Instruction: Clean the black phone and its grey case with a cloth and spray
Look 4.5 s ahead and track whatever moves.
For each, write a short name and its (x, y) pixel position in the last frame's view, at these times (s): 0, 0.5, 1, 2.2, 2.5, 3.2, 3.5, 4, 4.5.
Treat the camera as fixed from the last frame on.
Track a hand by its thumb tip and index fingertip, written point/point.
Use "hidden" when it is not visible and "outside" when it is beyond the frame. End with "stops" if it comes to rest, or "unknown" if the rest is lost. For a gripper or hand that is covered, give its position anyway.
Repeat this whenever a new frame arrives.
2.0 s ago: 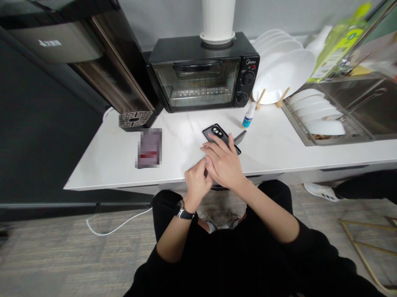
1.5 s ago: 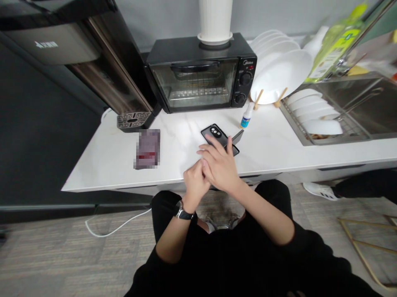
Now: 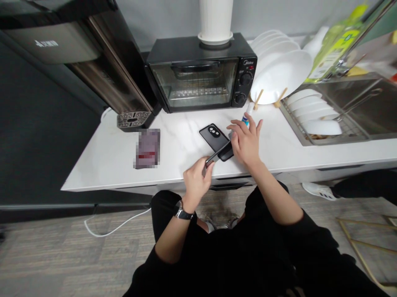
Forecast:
light grey cleaning cloth: (231, 135) (223, 141) hidden hidden (223, 143) (222, 140) (221, 138) hidden hidden
right hand: (232, 135)/(223, 131) (224, 142)/(217, 138) (209, 155)/(204, 151) (213, 150)/(208, 147) (223, 142)/(214, 138) (205, 155)/(198, 152) (222, 139)/(216, 137) (206, 153)/(202, 152) (209, 148)/(202, 148)

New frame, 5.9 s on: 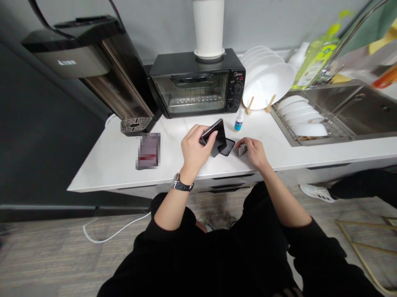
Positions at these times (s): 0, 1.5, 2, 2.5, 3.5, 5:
black smartphone: (215, 136) (217, 147) hidden hidden (218, 149) (226, 156)
light grey cleaning cloth: (243, 149) hidden (240, 131) (227, 127) hidden (254, 148)
left hand: (215, 131)/(212, 134) (220, 152)/(220, 154) (219, 152)/(220, 152) (219, 152)/(220, 148) (221, 152)/(221, 151) (221, 158)/(221, 160)
right hand: (245, 138)/(237, 147) (211, 127)/(214, 139) (201, 138)/(206, 145) (199, 145)/(204, 150) (205, 136)/(213, 144) (229, 149)/(227, 152)

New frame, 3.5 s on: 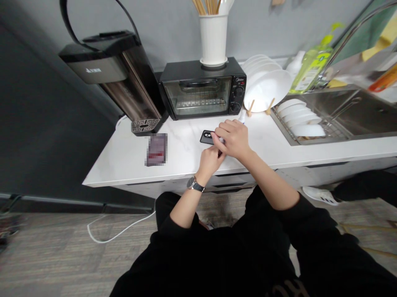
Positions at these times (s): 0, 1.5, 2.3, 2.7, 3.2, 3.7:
black smartphone: (221, 147) (229, 153) (230, 156) (229, 158) (228, 158) (230, 152)
light grey cleaning cloth: hidden (255, 145) (245, 148) (240, 152) (241, 150) (237, 149)
left hand: (224, 150)/(223, 149) (223, 155)/(224, 157) (220, 159)/(223, 156) (217, 160)/(223, 150) (216, 160)/(222, 148) (222, 155)/(220, 148)
right hand: (210, 133)/(217, 140) (232, 146)/(230, 149) (239, 154)/(235, 142) (225, 163)/(221, 155) (224, 165)/(223, 154) (230, 156)/(227, 152)

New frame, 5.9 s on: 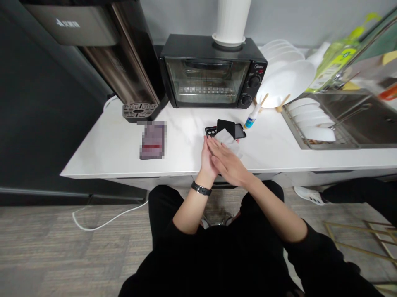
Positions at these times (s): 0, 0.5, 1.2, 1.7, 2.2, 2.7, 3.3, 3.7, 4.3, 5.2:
black smartphone: (226, 136) (225, 138) (233, 151) (227, 157) (220, 148) (220, 145) (220, 141) (220, 140) (221, 137) (237, 141)
light grey cleaning cloth: (228, 142) (230, 138) (226, 131) (231, 135) (221, 138) (228, 142) (232, 159) (232, 160) (227, 145) (249, 140)
left hand: (208, 138)/(218, 131) (208, 135)/(221, 129) (223, 136)/(233, 130) (215, 138)/(228, 132) (207, 135)/(224, 130) unknown
right hand: (211, 158)/(206, 138) (213, 149)/(213, 130) (231, 118)/(228, 126) (211, 135)/(205, 132) (217, 147)/(218, 129) (206, 157)/(205, 139) (206, 179)/(211, 156) (207, 178)/(212, 153) (210, 153)/(220, 129) (237, 137)/(237, 136)

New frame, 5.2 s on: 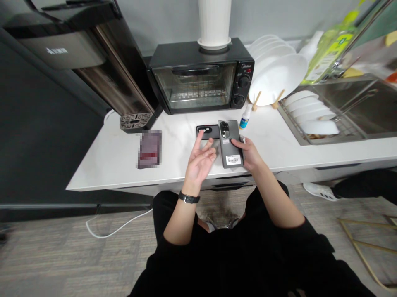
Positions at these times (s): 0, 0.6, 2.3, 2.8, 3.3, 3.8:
black smartphone: (231, 144) (213, 147) (200, 148) (229, 135) (225, 141) (219, 142)
light grey cleaning cloth: (243, 142) (225, 145) (212, 142) (233, 139) (232, 139) (221, 131)
left hand: (210, 154)/(203, 130) (200, 136)/(217, 130) (191, 143)/(201, 133) (211, 125)/(225, 118) (217, 140)/(223, 133) (210, 136)/(228, 133)
right hand: (230, 140)/(230, 139) (218, 140)/(218, 138) (201, 154)/(192, 136) (226, 132)/(223, 132) (228, 136)/(229, 127) (212, 137)/(220, 117)

